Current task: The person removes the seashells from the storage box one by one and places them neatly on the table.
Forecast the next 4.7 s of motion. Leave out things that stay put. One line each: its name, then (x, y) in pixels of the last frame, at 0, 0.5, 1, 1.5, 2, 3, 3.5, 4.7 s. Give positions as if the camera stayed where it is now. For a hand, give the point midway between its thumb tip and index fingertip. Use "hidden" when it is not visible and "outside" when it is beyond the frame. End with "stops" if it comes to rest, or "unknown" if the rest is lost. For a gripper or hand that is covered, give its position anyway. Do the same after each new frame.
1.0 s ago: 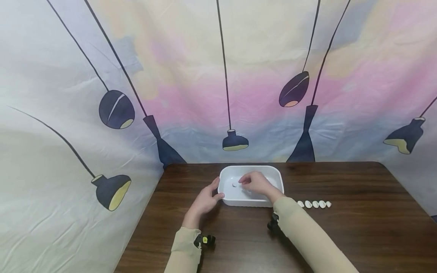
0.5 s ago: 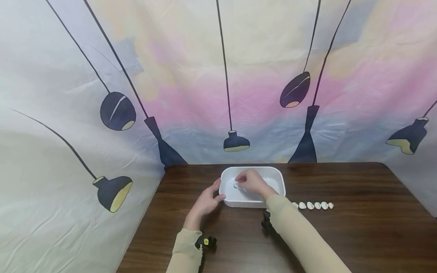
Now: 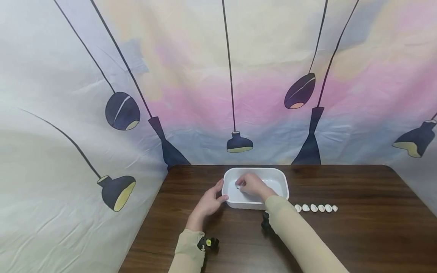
small white seashell: (238, 187) (238, 189) (238, 188) (237, 190) (236, 191) (239, 186) (267, 180) (341, 205)
right hand: (233, 188) (234, 190) (234, 190) (231, 192) (230, 192) (235, 188) (262, 181) (335, 207)

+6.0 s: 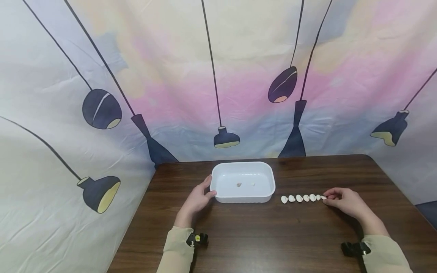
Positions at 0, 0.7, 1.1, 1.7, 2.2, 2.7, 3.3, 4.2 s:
right hand: (320, 199) (321, 200) (321, 200) (268, 180) (236, 185) stops

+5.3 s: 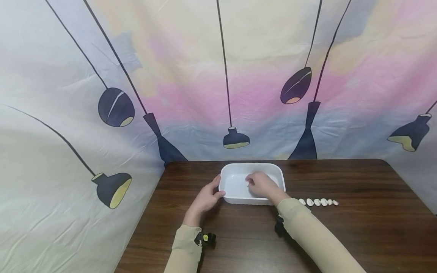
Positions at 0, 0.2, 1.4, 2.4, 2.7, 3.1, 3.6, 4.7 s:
white seashell with brownish inside: (248, 184) (248, 184) (248, 185) (249, 178) (249, 176) (282, 168) (334, 187) (341, 201)
right hand: (243, 184) (241, 186) (242, 186) (242, 187) (244, 179) (276, 170) (328, 188) (337, 200)

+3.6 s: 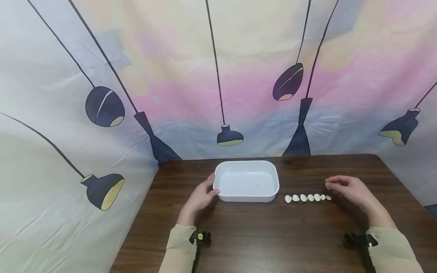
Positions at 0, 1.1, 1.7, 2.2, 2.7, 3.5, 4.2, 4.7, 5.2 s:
white seashell with brownish inside: (327, 183) (334, 196) stops
right hand: (321, 184) (330, 195) (331, 195) (332, 194) (329, 186) (252, 182) (251, 184) (247, 185) (246, 185)

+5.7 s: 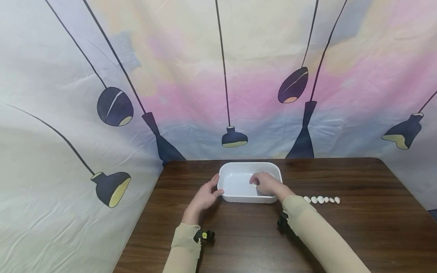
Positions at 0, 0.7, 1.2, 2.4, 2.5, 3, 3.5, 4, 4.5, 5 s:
tiny white seashell: hidden (254, 186) (253, 187) (252, 186) (252, 186) (264, 174) (314, 185) (343, 195) (344, 199) (343, 200)
right hand: (250, 186) (249, 188) (249, 187) (247, 188) (247, 189) (259, 176) (308, 186) (339, 196) (341, 199) (340, 201)

